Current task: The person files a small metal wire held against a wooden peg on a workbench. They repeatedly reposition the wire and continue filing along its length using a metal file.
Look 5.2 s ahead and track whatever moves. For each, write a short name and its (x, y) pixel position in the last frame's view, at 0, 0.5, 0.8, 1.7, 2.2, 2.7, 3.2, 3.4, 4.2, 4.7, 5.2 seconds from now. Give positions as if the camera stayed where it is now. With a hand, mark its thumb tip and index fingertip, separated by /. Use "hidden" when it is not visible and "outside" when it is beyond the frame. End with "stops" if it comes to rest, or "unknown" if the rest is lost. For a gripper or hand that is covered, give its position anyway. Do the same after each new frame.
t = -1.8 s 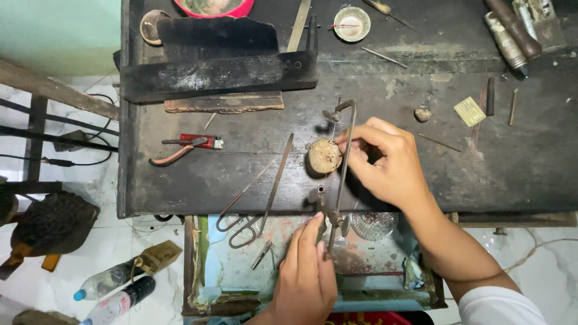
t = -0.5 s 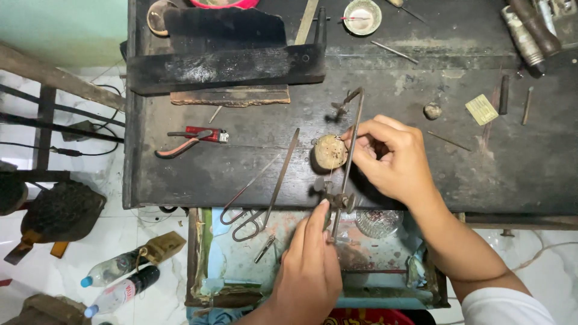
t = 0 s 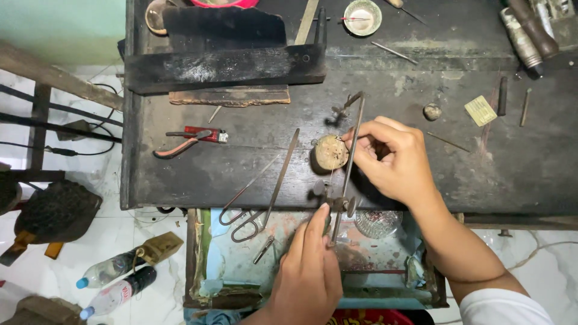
jeweler's saw with metal frame: (349, 169) (339, 163) (344, 157) (349, 157) (348, 156) (349, 157) (350, 154) (338, 179) (352, 152) (353, 152) (350, 159)
small thin metal wire: (342, 138) (349, 149) (350, 151) stops
left hand: (326, 243)/(325, 204) (318, 241)/(318, 209) (321, 225)/(323, 195) (319, 222)/(326, 191) (323, 222)/(324, 194) (324, 221)/(325, 194) (323, 220)/(328, 193) (319, 246)/(320, 216) (325, 220)/(328, 190) stops
right hand: (356, 142)/(347, 143) (358, 150)/(354, 148) stops

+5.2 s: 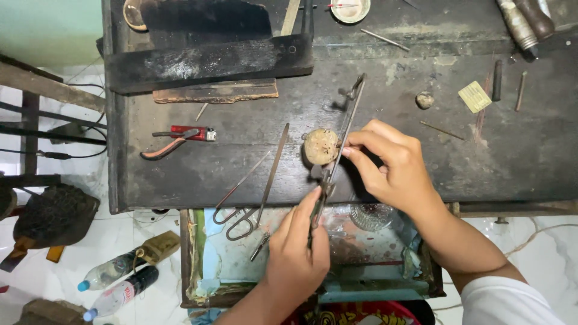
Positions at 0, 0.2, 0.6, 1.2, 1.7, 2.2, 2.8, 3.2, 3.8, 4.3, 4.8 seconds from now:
jeweler's saw with metal frame: (339, 153) (336, 159) (343, 146) (337, 154) (336, 158) (328, 173) (332, 167) (330, 174) (329, 169) (324, 181) (268, 185)
small thin metal wire: (341, 147) (342, 146) (342, 145) (341, 146) (340, 148) (340, 146) (340, 147) (342, 147) (339, 146) (347, 142) (356, 136)
left hand: (315, 220)/(317, 190) (313, 226)/(315, 196) (314, 216)/(320, 184) (315, 223)/(316, 192) (315, 224)/(316, 195) (311, 241)/(312, 210) (312, 233)/(313, 202) (309, 243)/(311, 209) (309, 238)/(310, 206) (302, 248)/(303, 215) (290, 240)/(274, 214)
right hand: (344, 147)/(346, 143) (344, 146)/(346, 143) (345, 147)/(345, 143) (345, 147)/(344, 144) (344, 147)/(344, 145) (344, 147)/(344, 144) (344, 148)/(344, 145) (344, 148)/(345, 145) (344, 148)/(343, 145) (355, 140)/(356, 140) (359, 139)/(359, 132)

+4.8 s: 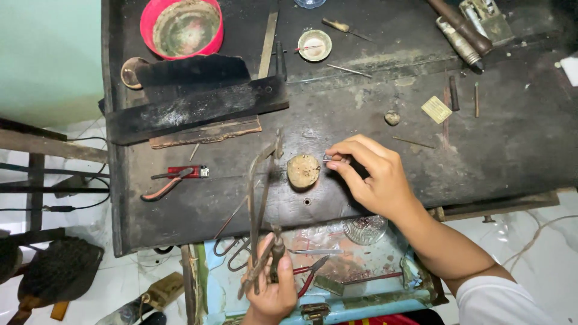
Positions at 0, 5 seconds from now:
right hand: (331, 161)/(330, 156) (366, 129)/(361, 129)

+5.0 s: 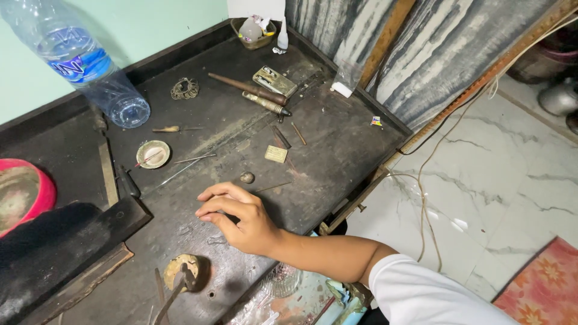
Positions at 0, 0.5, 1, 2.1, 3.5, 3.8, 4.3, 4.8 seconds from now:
small thin metal wire: hidden hidden hidden (217, 201) (186, 249) stops
right hand: (203, 212)/(199, 214) (203, 212)/(200, 213) (205, 205)/(202, 206) (218, 198)/(215, 200) (191, 244)/(190, 241) (190, 246)/(189, 241) stops

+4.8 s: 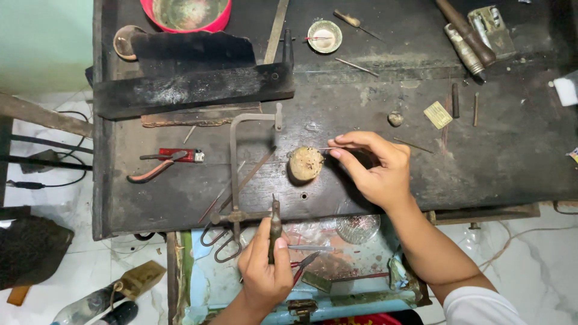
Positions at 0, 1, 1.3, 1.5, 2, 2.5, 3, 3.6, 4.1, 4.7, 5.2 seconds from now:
jeweler's saw with metal frame: (247, 185) (318, 197) (315, 188) (317, 185) (319, 184) (320, 181) (321, 173) (320, 169) (313, 169) (318, 167) (318, 166)
small thin metal wire: (327, 148) (318, 151) (317, 151) (316, 149) (312, 150) (313, 148) (313, 148) (314, 147) (322, 160) stops
left hand: (277, 241)/(272, 218) (298, 260)/(296, 233) (299, 256)/(297, 224) (303, 259)/(299, 224) (304, 261)/(300, 221) (308, 262)/(304, 219) (312, 246)/(305, 210) (312, 242)/(306, 206) (304, 245)/(300, 217) (303, 234)/(302, 207) (301, 232)/(301, 204)
right hand: (331, 150)/(338, 142) (330, 153)/(326, 151) (326, 151)/(321, 148) (328, 151)/(323, 150) (322, 150)/(316, 149) (325, 147)/(319, 152) (327, 147)/(320, 153) (328, 149)/(323, 152) (327, 162)/(326, 159) stops

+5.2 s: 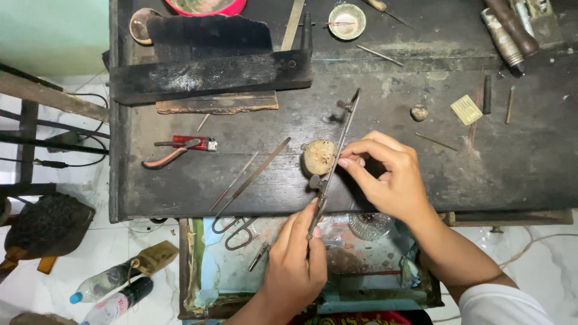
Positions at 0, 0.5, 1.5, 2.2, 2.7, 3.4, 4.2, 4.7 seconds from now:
jeweler's saw with metal frame: (334, 162) (337, 161) (331, 172) (329, 177) (329, 178) (339, 155) (333, 169) (337, 162)
left hand: (313, 230)/(315, 201) (315, 227)/(316, 198) (313, 239)/(315, 211) (313, 246)/(314, 216) (312, 247)/(313, 220) (319, 220)/(320, 190) (315, 244)/(315, 209) (318, 234)/(318, 200)

